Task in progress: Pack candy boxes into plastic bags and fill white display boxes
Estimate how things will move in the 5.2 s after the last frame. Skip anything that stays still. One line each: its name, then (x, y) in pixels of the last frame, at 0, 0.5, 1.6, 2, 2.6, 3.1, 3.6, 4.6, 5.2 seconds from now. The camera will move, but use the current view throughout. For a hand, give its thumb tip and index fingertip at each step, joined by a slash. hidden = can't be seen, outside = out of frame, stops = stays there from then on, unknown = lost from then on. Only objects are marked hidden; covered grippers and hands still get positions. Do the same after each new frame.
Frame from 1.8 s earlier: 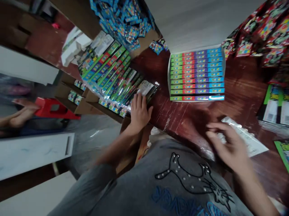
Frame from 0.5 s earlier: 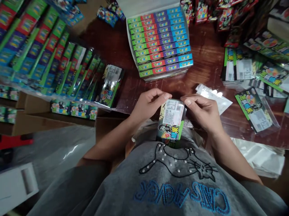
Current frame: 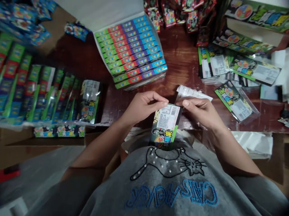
plastic-wrapped multicolor candy box: (166, 125) (174, 123) (155, 105) (167, 105) (175, 118) (170, 121) (170, 122) (171, 122) (127, 70)
left hand: (169, 103)/(167, 102) (186, 103)/(183, 101) (154, 85)/(136, 76) (146, 113)/(134, 104) (170, 114)/(165, 94) (163, 110)/(162, 105) (171, 108)/(167, 107) (171, 110)/(172, 108) unknown
right hand: (181, 103)/(178, 107) (194, 93)/(193, 94) (199, 105)/(223, 70) (195, 104)/(216, 88) (190, 101)/(215, 76) (180, 111)/(186, 90) (179, 110)/(189, 84) (176, 109)/(175, 101) (154, 24)/outside

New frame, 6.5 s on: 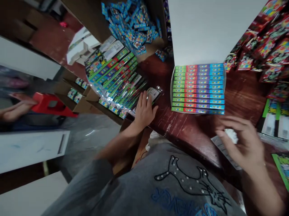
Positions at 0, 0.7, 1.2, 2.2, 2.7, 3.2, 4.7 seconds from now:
plastic-wrapped multicolor candy box: (151, 97) (159, 126) (192, 153) (209, 158) (210, 155) (216, 158) (206, 156)
left hand: (159, 105)/(153, 95) (165, 132)/(154, 106) (194, 144)/(197, 133) (219, 142)/(218, 143) (223, 142)/(226, 143) (224, 142)/(226, 143) (193, 158)/(188, 147)
right hand: (215, 136)/(220, 124) (166, 128)/(174, 115) (208, 145)/(208, 140) (240, 154)/(235, 148) (234, 132)/(231, 130) (252, 158)/(255, 139) (226, 154)/(263, 150)

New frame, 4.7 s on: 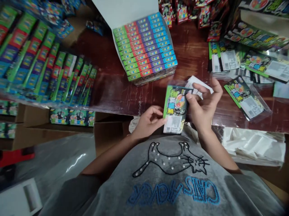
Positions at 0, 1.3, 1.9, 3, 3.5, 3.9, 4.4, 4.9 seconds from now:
plastic-wrapped multicolor candy box: (177, 110) (171, 108) (172, 110) (162, 90) outside (140, 27) outside outside
left hand: (166, 118)/(160, 112) (170, 92)/(168, 93) (171, 99)/(171, 97) (141, 26)/(140, 15) unknown
right hand: (188, 97)/(211, 77) (181, 94)/(192, 70) (184, 99)/(184, 92) (183, 79)/(177, 47) (182, 2)/outside (165, 17)/(152, 10) outside unknown

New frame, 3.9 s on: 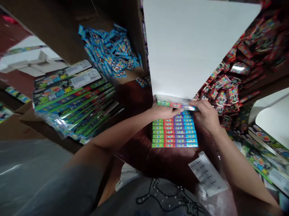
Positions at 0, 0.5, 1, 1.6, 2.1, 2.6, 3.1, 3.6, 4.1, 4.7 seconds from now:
plastic-wrapped multicolor candy box: (176, 106) (195, 104) (193, 110) (169, 100) (171, 105) (168, 106) (168, 105) (178, 97) (183, 103) (166, 106)
right hand: (195, 109)/(189, 103) (216, 104)/(215, 96) (221, 115)/(251, 85) (189, 104)/(183, 97) (177, 106)/(174, 106) (177, 110)/(174, 106) (184, 106)/(181, 100) (212, 93)/(208, 74) (150, 105)/(148, 112) (171, 106)/(168, 103)

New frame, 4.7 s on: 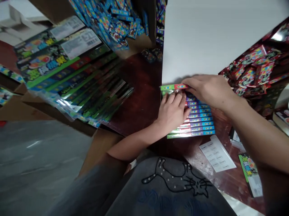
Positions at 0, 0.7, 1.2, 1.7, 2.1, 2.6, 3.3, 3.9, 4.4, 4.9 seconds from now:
filled green display box with white-lined lid: (188, 113) (188, 113) (188, 113) (197, 123) (184, 104) (188, 79) (193, 73) (188, 75) (185, 76) (182, 78)
empty display box with white interior: hidden hidden hidden hidden hidden hidden hidden hidden (219, 76) (238, 119)
left hand: (189, 108)/(185, 95) (189, 107)/(185, 95) (153, 71)/(151, 51) (189, 91)/(184, 101) (178, 132)/(188, 113) (184, 109)/(189, 89) (188, 103)/(192, 84) (183, 100)/(189, 84) (150, 119)/(153, 108) (188, 81)/(175, 57)
right hand: (188, 87)/(183, 84) (184, 86)/(178, 83) (177, 99)/(180, 85) (198, 117)/(200, 107) (200, 134)/(196, 120) (199, 105)/(195, 93) (203, 101)/(201, 86) unknown

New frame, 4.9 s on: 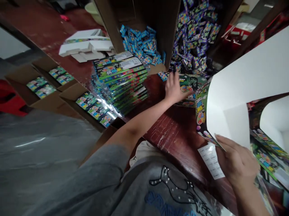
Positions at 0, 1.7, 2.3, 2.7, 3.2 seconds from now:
plastic-wrapped multicolor candy box: (138, 101) (148, 116) (189, 158) (193, 161) (195, 162)
filled green display box with white-lined lid: (186, 90) (170, 85) stops
empty display box with white interior: (224, 114) (200, 109) stops
left hand: (190, 92)/(182, 76) (160, 127)/(162, 96) (195, 156)/(200, 138) (205, 150)/(207, 147) (212, 148)/(211, 149)
right hand: (216, 143)/(219, 145) (179, 145)/(186, 126) (212, 163)/(214, 155) (216, 162)/(227, 148) (220, 154)/(218, 155)

